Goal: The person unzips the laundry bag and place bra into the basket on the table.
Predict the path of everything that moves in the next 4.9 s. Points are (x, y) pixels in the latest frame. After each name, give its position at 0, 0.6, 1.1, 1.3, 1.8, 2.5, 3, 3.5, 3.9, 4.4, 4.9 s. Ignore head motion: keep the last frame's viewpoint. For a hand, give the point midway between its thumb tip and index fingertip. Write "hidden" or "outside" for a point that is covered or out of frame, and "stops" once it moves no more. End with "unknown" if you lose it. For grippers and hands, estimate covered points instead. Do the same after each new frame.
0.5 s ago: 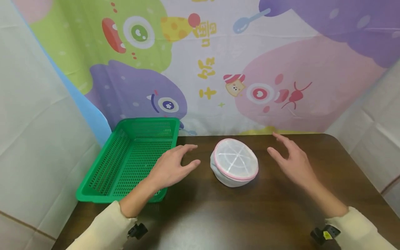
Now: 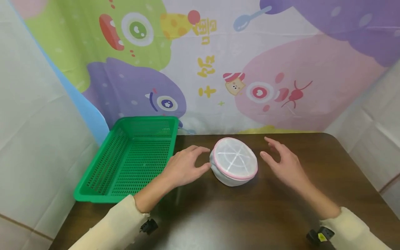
left hand: (208, 155) (218, 161) (218, 164) (217, 166) (215, 169) (219, 159) (220, 159) (219, 162) (218, 166) stops
right hand: (258, 145) (243, 157) (240, 162) (240, 160) (239, 157) (237, 162) (237, 163) (237, 161) (238, 158) (236, 157) (232, 165)

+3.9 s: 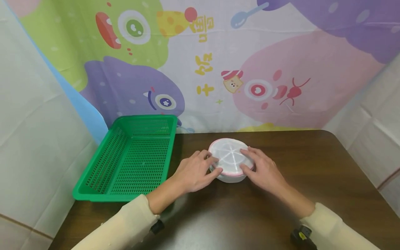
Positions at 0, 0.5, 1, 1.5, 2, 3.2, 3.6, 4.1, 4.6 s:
right hand: (237, 156) (235, 155) (230, 163) (231, 163) (235, 161) (232, 163) (231, 164) (232, 163) (236, 161)

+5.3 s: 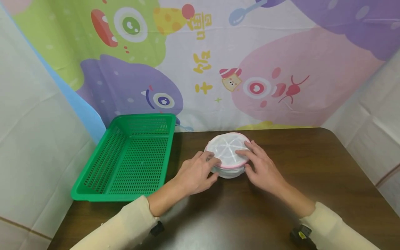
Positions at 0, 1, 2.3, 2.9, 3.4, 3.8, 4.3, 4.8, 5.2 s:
left hand: (217, 166) (220, 167) (222, 169) (216, 162) (217, 166) (221, 174) (213, 159) (212, 163) (217, 171)
right hand: (238, 157) (234, 160) (240, 157) (233, 164) (237, 161) (240, 157) (236, 159) (235, 164) (240, 162)

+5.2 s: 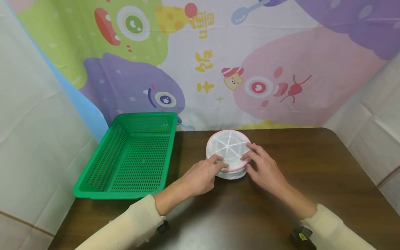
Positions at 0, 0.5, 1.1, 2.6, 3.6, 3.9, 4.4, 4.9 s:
left hand: (218, 170) (224, 166) (215, 161) (223, 161) (224, 161) (225, 160) (224, 162) (226, 157)
right hand: (241, 161) (242, 160) (234, 162) (239, 163) (237, 167) stops

